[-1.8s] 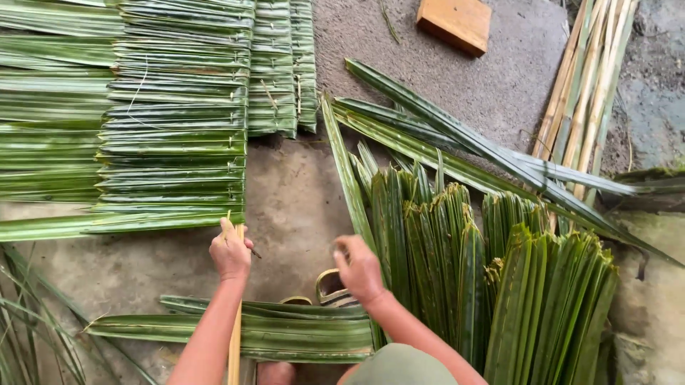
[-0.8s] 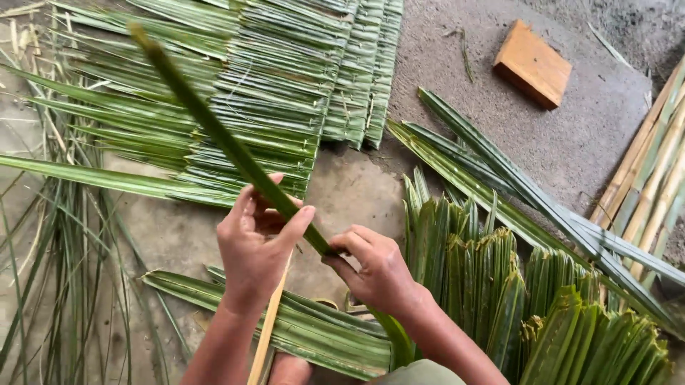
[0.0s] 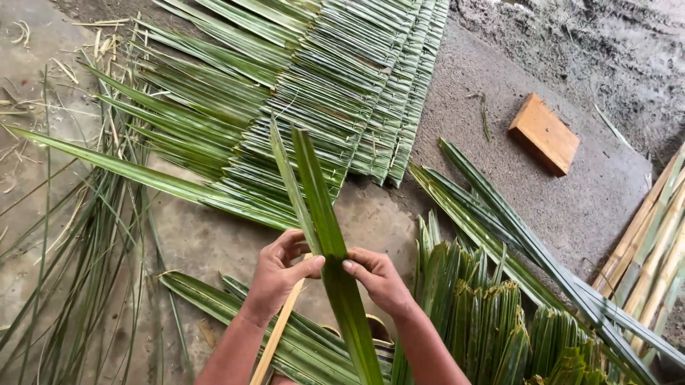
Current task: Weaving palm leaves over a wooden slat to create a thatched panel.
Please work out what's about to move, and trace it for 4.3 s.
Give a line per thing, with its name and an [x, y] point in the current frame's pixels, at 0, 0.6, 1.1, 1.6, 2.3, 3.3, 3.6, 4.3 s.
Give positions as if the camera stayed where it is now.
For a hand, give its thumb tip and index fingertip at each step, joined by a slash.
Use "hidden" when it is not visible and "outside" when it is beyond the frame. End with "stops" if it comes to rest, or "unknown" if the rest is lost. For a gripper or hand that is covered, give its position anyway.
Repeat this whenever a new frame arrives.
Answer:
pair of long green palm leaves: [337, 273] [339, 278] [338, 273] [342, 274] [339, 277] [338, 279] [294, 291] [356, 281]
left hand: [324, 259]/[322, 237] [327, 250]/[334, 245] [332, 254]/[337, 245] [336, 244]/[337, 241] [336, 255]/[339, 250] [334, 251]/[339, 245] [242, 261]/[235, 270] [272, 248]/[264, 266]
right hand: [344, 262]/[330, 255] [350, 267]/[344, 262] [353, 269]/[350, 262] [358, 266]/[356, 260] [346, 271]/[341, 262] [342, 271]/[336, 261] [311, 309]/[311, 305] [331, 267]/[331, 261]

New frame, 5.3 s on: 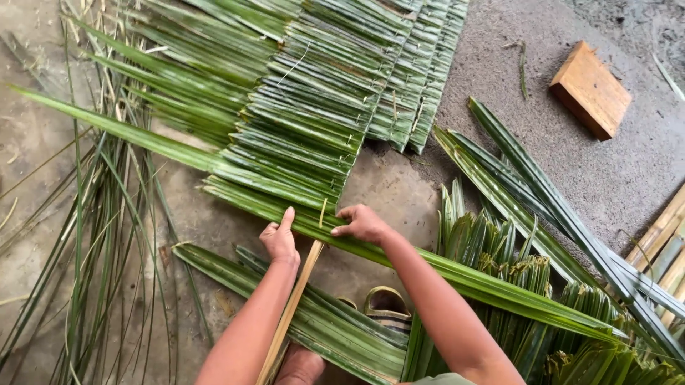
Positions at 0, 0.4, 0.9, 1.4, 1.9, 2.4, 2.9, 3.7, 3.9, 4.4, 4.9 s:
pair of long green palm leaves: [369, 248] [364, 246] [364, 246] [366, 246] [370, 245] [380, 241] [381, 243] [365, 220] [366, 218] [224, 186] [231, 195]
left hand: [290, 212]/[284, 230] [293, 213]/[282, 229] [312, 215]/[299, 227] [316, 217]/[305, 225] [316, 215]/[301, 224] [317, 212]/[300, 226] [316, 211]/[301, 224] [317, 210]/[303, 228] [308, 202]/[331, 216] [211, 180]/[199, 184] [322, 215]/[303, 226]
right hand: [332, 232]/[333, 223] [329, 232]/[329, 223] [326, 233]/[327, 223] [328, 232]/[330, 225] [331, 227]/[336, 218] [338, 242]/[343, 222] [327, 225]/[336, 220] [317, 211]/[319, 212] [319, 210]/[321, 211] [326, 213]/[327, 214] [327, 214]/[330, 215]

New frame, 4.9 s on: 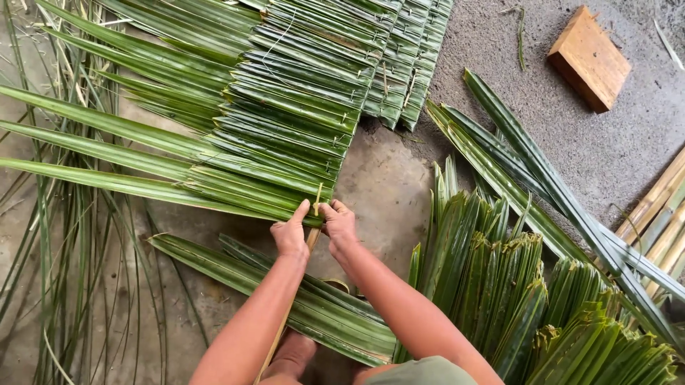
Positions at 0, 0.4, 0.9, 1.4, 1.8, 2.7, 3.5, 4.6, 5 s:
pair of long green palm leaves: [209, 187] [206, 190] [204, 191] [210, 192] [210, 193] [209, 186] [205, 176] stops
left hand: [308, 206]/[289, 217] [304, 207]/[292, 215] [302, 207]/[288, 220] [303, 204]/[292, 222] [310, 201]/[298, 215] [311, 196]/[299, 202] [308, 195]/[294, 196] [312, 192]/[302, 197] [320, 186]/[301, 198]
right hand: [314, 204]/[318, 206] [319, 199]/[330, 193] [330, 203]/[331, 201] [317, 231]/[313, 232] [322, 221]/[317, 224] [318, 194]/[321, 187] [330, 192]/[328, 195] [310, 188]/[314, 187] [310, 188]/[314, 187]

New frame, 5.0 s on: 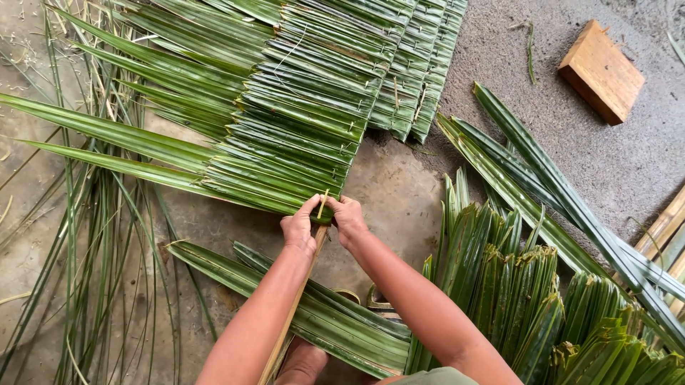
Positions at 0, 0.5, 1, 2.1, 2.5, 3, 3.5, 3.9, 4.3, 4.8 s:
short yellowish stitching strip: [323, 203] [316, 198] [333, 189] [319, 201] [319, 199] [319, 190] [318, 193] stops
left hand: [329, 194]/[310, 206] [319, 201]/[305, 210] [317, 198]/[304, 209] [315, 195]/[297, 211] [316, 195]/[296, 210] [318, 188]/[300, 201] [315, 192]/[298, 207] [319, 189]/[304, 207] [317, 194]/[306, 206] [322, 191]/[306, 202]
right hand: [319, 196]/[323, 196] [333, 199]/[313, 199] [335, 181]/[335, 179] [327, 198]/[324, 201] [325, 199]/[324, 200] [324, 196]/[324, 190] [328, 212]/[330, 215] [327, 203]/[330, 206] stops

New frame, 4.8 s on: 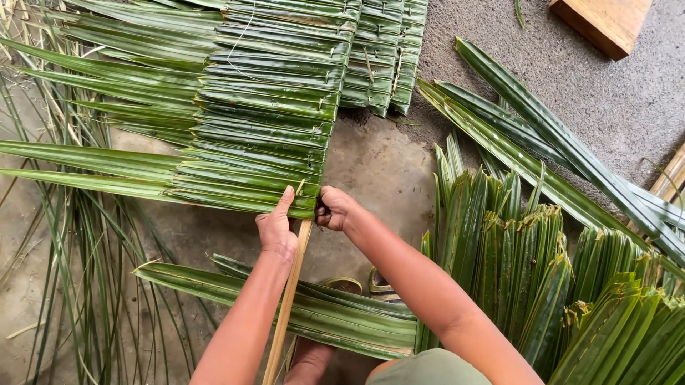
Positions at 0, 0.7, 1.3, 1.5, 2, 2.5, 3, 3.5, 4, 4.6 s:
pair of long green palm leaves: [189, 185] [191, 184] [200, 187] [198, 182] [195, 181] [201, 183] [209, 180] [203, 184] [186, 138] [215, 154]
woven palm leaf panel: [268, 86] [268, 86] [268, 86] [268, 86] [268, 86] [268, 86] [268, 86] [278, 61] outside [281, 39]
long wooden slat: [287, 302] [287, 302] [287, 302] [287, 302] [287, 302] [287, 302] [287, 302] [299, 281] [326, 206] [305, 261]
short yellowish stitching strip: [300, 187] [300, 185] [304, 187] [304, 187] [299, 209] [305, 210] [313, 211] hidden hidden hidden
left hand: [297, 184]/[284, 197] [301, 186]/[287, 192] [304, 187]/[286, 200] [298, 196]/[284, 204] [299, 189]/[290, 204] [305, 185]/[298, 193] [310, 187]/[300, 195] [288, 204]/[311, 226] [312, 195]/[330, 226] [276, 231]/[274, 219]
right hand: [306, 194]/[311, 197] [309, 196]/[315, 198] [319, 205]/[324, 193] [304, 210]/[311, 199] [291, 228]/[296, 230] [315, 192]/[306, 211] [324, 207]/[324, 221] [344, 176]/[335, 175] [334, 142]/[334, 119] [409, 262]/[404, 247]

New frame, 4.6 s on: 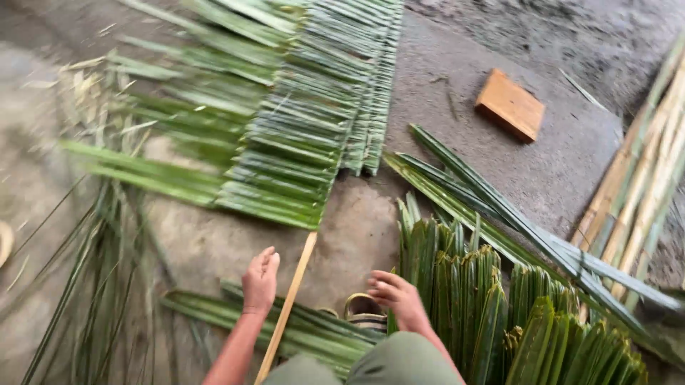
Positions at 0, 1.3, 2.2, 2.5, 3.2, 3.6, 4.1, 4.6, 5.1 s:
long thin palm rib strip: hidden outside outside outside outside outside outside [171, 365] [168, 380]
left hand: [276, 258]/[274, 250] [164, 381]/[155, 381] [141, 360]/[136, 359] [131, 382]/[132, 374] [164, 375]/[159, 374] [136, 374]/[131, 371] [190, 368]/[181, 359] [179, 363]/[176, 361] [171, 372]/[169, 369]
right hand: [379, 286]/[376, 275] [300, 353]/[302, 328] [289, 350]/[287, 323] [280, 356]/[277, 329] [282, 373]/[282, 344] [286, 369]/[286, 339] [284, 353]/[286, 324] [285, 352]/[287, 327] [281, 356]/[285, 328]

